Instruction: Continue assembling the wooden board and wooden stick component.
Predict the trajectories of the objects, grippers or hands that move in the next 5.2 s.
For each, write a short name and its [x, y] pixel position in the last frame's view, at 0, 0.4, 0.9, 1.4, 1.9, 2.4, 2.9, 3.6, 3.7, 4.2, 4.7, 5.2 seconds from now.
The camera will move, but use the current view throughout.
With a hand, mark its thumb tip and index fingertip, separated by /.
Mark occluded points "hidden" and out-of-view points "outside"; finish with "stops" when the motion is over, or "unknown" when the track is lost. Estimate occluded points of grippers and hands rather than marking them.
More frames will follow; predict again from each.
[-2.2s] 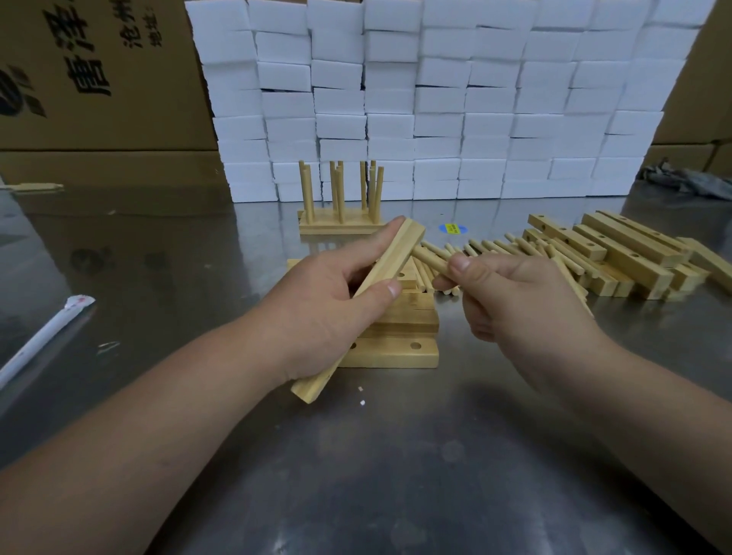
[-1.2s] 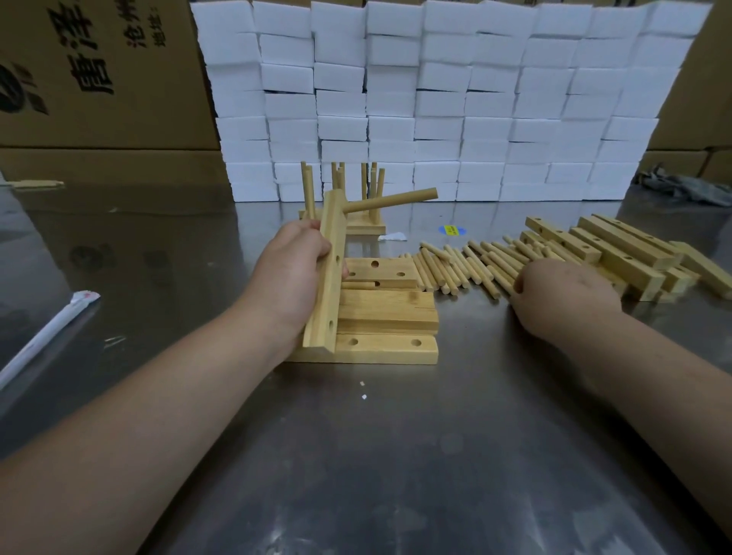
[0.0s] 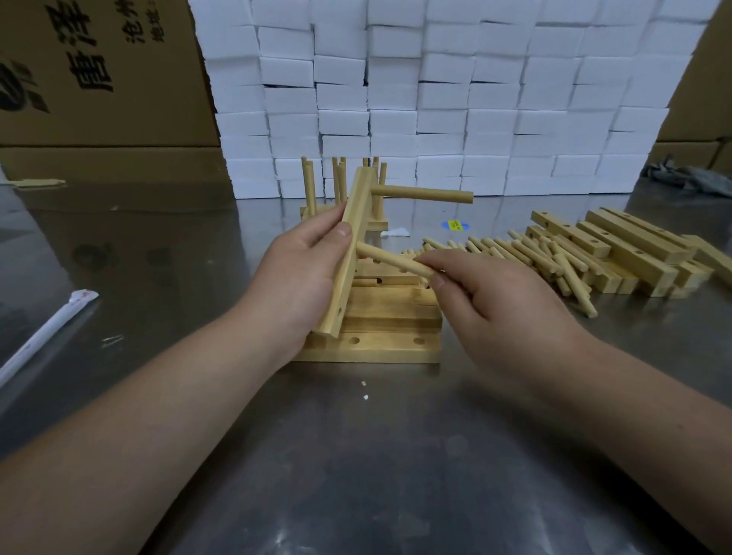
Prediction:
wooden bar with holes: [347, 252] [358, 255] [363, 254] [362, 241] [333, 204] [348, 213] [352, 215] [327, 215] [324, 214] [359, 221] [371, 204] [380, 199]
round wooden dowel: [422, 193] [444, 208] [451, 215] [449, 200] [403, 141] [419, 166] [423, 171] [387, 154] [377, 147] [427, 164] [451, 157] [465, 162]
round wooden dowel: [409, 266] [417, 269] [421, 275] [418, 258] [397, 200] [409, 220] [413, 228] [388, 204] [383, 195] [423, 220] [440, 221] [447, 229]
round wooden dowel: hidden hidden hidden hidden hidden hidden hidden [470, 255] [456, 255] [412, 293] [416, 294] [418, 299]
left hand: [346, 215]/[362, 190] [360, 225]/[389, 195] [370, 224]/[392, 185] [347, 218]/[373, 187] [310, 200]/[348, 225] [320, 209]/[346, 220] [325, 213]/[352, 230] [307, 211]/[337, 229] [305, 215]/[335, 232] [340, 228]/[370, 240] [347, 219]/[386, 226] [362, 217]/[395, 237]
right hand: [428, 273]/[397, 260] [417, 276]/[394, 247] [412, 277]/[392, 255] [417, 255]/[400, 243] [492, 245]/[469, 232] [446, 275]/[440, 255] [435, 296]/[419, 276] [483, 255]/[476, 267] [477, 253]/[460, 262] [396, 291]/[382, 282] [388, 294]/[362, 272] [392, 281]/[390, 324]

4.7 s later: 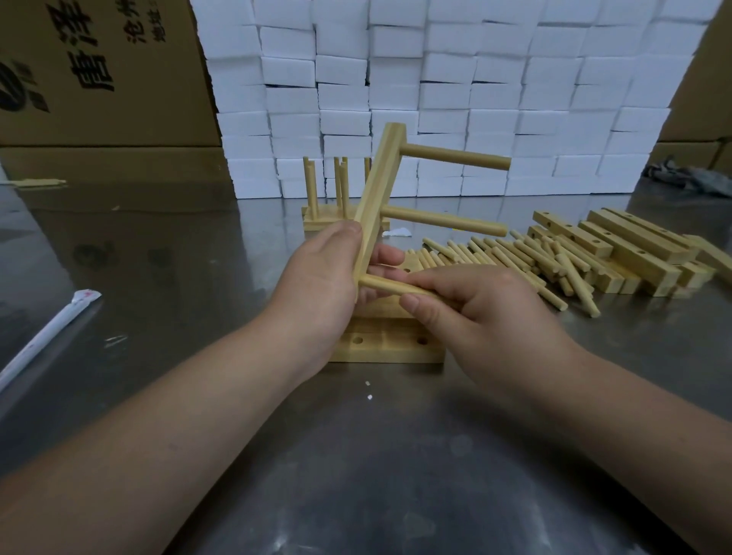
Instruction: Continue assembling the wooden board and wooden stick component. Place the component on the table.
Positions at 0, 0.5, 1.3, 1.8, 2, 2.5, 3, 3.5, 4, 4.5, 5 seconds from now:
wooden bar with holes: [375, 204] [382, 199] [373, 238] [393, 248] [414, 232] [416, 246] [346, 210] [351, 229] [352, 224] [356, 222] [356, 217]
round wooden dowel: [455, 157] [468, 162] [463, 154] [491, 173] [501, 174] [496, 188] [395, 171] [379, 197] [379, 194] stops
round wooden dowel: [444, 221] [450, 229] [409, 174] [406, 171] [432, 159] [430, 181] [354, 166] [344, 196] [347, 193] [351, 192] [351, 188]
round wooden dowel: [421, 294] [419, 299] [316, 211] [301, 180] [351, 151] [353, 182] [305, 163] [308, 198] [313, 194] [316, 194] [319, 190]
left hand: [351, 219]/[390, 226] [366, 217]/[399, 237] [353, 236]/[378, 251] [319, 211]/[363, 244] [326, 203]/[360, 225] [356, 240]/[349, 216] [302, 205]/[293, 195] [314, 230]/[301, 232] [318, 224]/[302, 226] [322, 223]/[304, 230] [323, 216]/[306, 221]
right hand: [392, 294]/[366, 272] [397, 281]/[394, 324] [467, 246]/[460, 207] [453, 246]/[450, 223] [466, 229]/[458, 239] [462, 238]/[480, 210] [469, 247]/[458, 240] [461, 261]/[450, 260] [457, 263]/[445, 270] [453, 262]/[442, 271] [452, 264]/[441, 274]

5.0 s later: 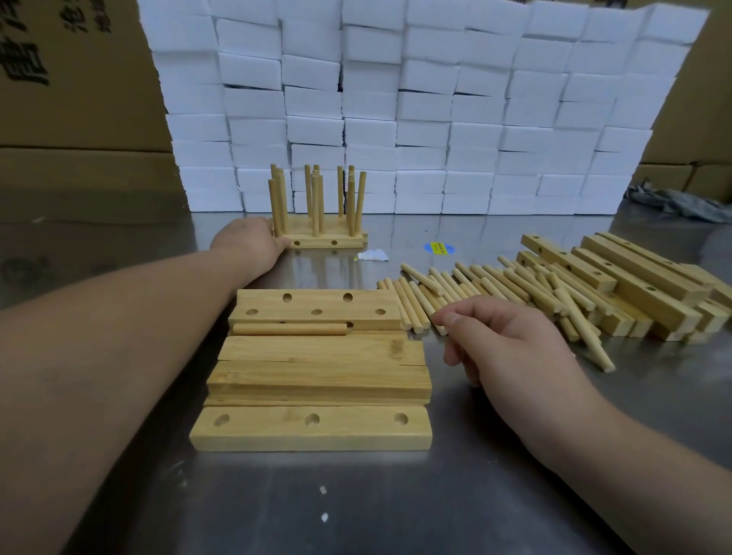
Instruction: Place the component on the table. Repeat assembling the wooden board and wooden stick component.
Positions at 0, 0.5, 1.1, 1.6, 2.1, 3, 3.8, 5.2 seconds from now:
wooden bar with holes: [321, 241] [303, 253] stops
wooden bar with holes: [321, 350] [321, 350] [321, 350] [332, 352] [333, 353] [265, 285] [246, 311] [289, 396]
round wooden dowel: hidden hidden hidden hidden hidden [489, 243] [408, 315] [440, 321]
wooden bar with holes: [318, 383] [318, 383] [318, 383] [318, 383] [334, 385] [332, 399] [363, 396] [363, 396]
left hand: [287, 235]/[268, 239] [245, 226]/[250, 236] [353, 366]/[350, 308] [358, 393]/[363, 334] [358, 383]/[360, 297] [301, 276]/[311, 245] [302, 265]/[288, 259] [338, 295]/[365, 222]
right hand: [438, 308]/[424, 320] [444, 311]/[429, 327] [466, 317]/[461, 291] [435, 333]/[431, 289] [446, 324]/[443, 323] [538, 246]/[531, 252] [468, 359]/[480, 358] [428, 328]/[403, 301]

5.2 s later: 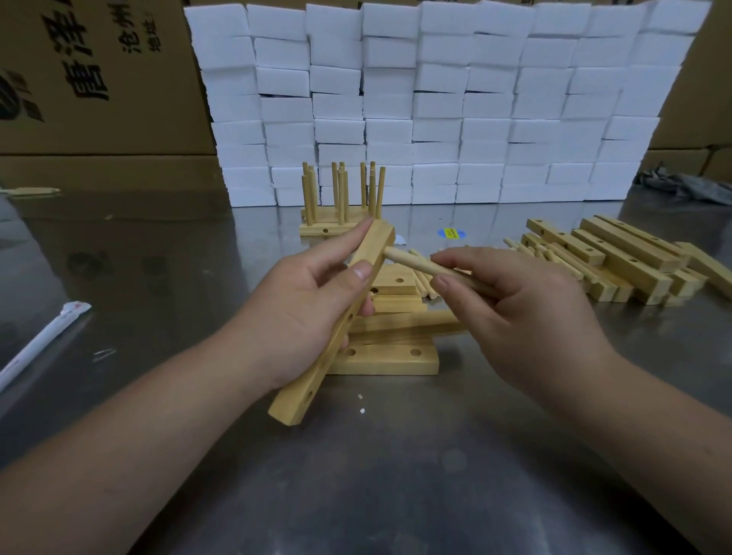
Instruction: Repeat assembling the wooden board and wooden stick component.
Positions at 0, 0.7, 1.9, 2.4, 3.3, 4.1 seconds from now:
wooden bar with holes: [340, 320] [338, 326] [358, 294] [326, 245] [335, 248] [355, 259]
round wooden dowel: [441, 272] [441, 279] [452, 260] [418, 192] [416, 201] [442, 215]
round wooden dowel: hidden hidden hidden hidden [401, 268] [416, 271]
left hand: [370, 255]/[388, 203] [379, 267]/[399, 219] [385, 276]/[406, 218] [335, 226]/[351, 268] [325, 240]/[351, 223] [348, 252]/[379, 224]
right hand: [433, 275]/[416, 260] [422, 271]/[408, 277] [461, 231]/[443, 290] [509, 224]/[498, 250] [431, 271]/[401, 261] [420, 280]/[406, 285]

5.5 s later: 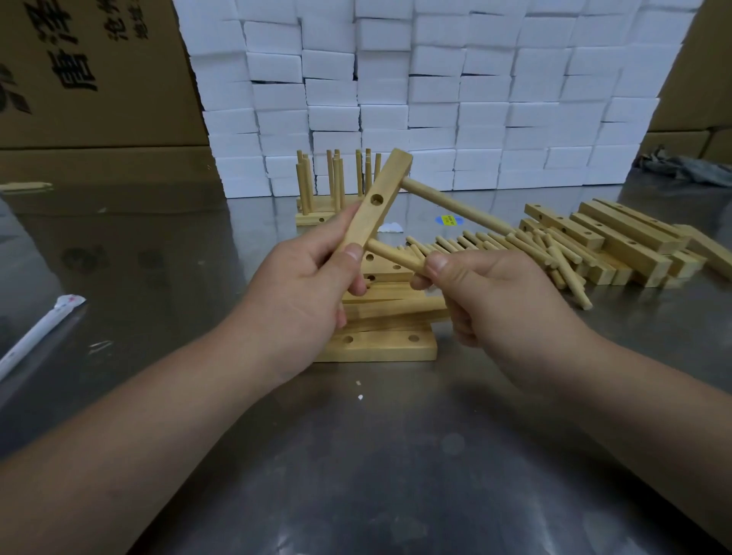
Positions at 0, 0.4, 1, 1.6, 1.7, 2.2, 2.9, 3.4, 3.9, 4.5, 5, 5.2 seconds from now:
wooden bar with holes: [357, 238] [358, 223] [321, 208] [327, 210] [325, 212] [307, 210] [350, 214] [358, 211] [361, 214] [367, 203] [343, 208] [312, 203]
round wooden dowel: [457, 207] [456, 187] [396, 150] [401, 156] [399, 158] [357, 136] [427, 164] [441, 168] [444, 179] [453, 170] [437, 188] [378, 139]
round wooden dowel: [419, 264] [421, 246] [387, 202] [393, 207] [392, 207] [361, 168] [420, 214] [430, 222] [431, 232] [437, 226] [416, 213] [337, 141]
round wooden dowel: hidden hidden hidden hidden hidden [413, 271] [397, 283] [402, 288] [403, 295] [408, 291] [381, 245] [274, 146]
left hand: [355, 234]/[382, 190] [351, 236]/[353, 176] [311, 219]/[333, 250] [313, 224]/[335, 256] [311, 227]/[340, 239] [296, 222]/[332, 246] [326, 229]/[355, 266] [335, 226]/[371, 242] [342, 222]/[374, 235] [357, 212]/[381, 215] [304, 214]/[331, 205] [236, 188]/[275, 209]
right hand: [421, 251]/[406, 292] [428, 226]/[408, 254] [488, 268]/[470, 253] [514, 283]/[506, 284] [518, 290]/[513, 295] [424, 274]/[394, 272] [386, 285]/[373, 270] [385, 296]/[374, 278] [382, 293]/[369, 279] [377, 280]/[368, 289] [402, 254]/[391, 245] [418, 265]/[396, 292]

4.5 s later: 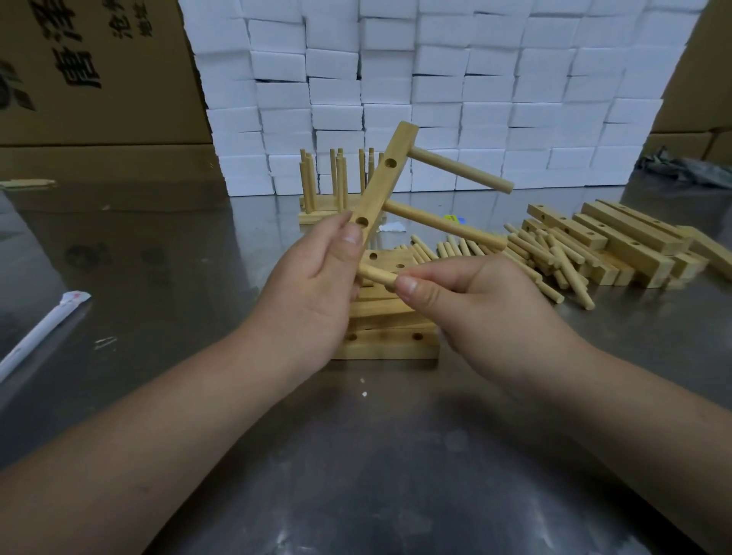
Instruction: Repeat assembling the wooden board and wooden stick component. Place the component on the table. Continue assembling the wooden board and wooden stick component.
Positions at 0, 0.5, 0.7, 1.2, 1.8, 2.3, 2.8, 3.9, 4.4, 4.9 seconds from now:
wooden bar with holes: [375, 201] [346, 203] [317, 197] [370, 235] [408, 234] [343, 184] [345, 218] stops
round wooden dowel: [461, 169] [441, 184] [383, 133] [467, 166] [489, 158] [378, 126] [373, 186] [383, 182] stops
round wooden dowel: [445, 224] [418, 208] [342, 134] [381, 150] [412, 156] [330, 135] [342, 186] [349, 181] stops
round wooden dowel: [416, 288] hidden [280, 140] [288, 138] [331, 159] [281, 149] [307, 188] [316, 182] stops
left hand: [364, 210]/[387, 213] [311, 212]/[337, 204] [242, 186]/[281, 207] [272, 188]/[310, 222] [337, 235]/[333, 203] [293, 197]/[282, 187] [304, 225]/[296, 222] [308, 188]/[303, 205] [409, 280]/[395, 262] [398, 303]/[393, 278]
right hand: [382, 278]/[374, 287] [409, 252]/[397, 243] [424, 263]/[402, 290] [428, 245]/[424, 226] [460, 228]/[466, 194] [483, 231]/[477, 226] [473, 245]/[460, 254] [465, 254]/[455, 264] [472, 249]/[465, 264] [514, 279]/[500, 270]

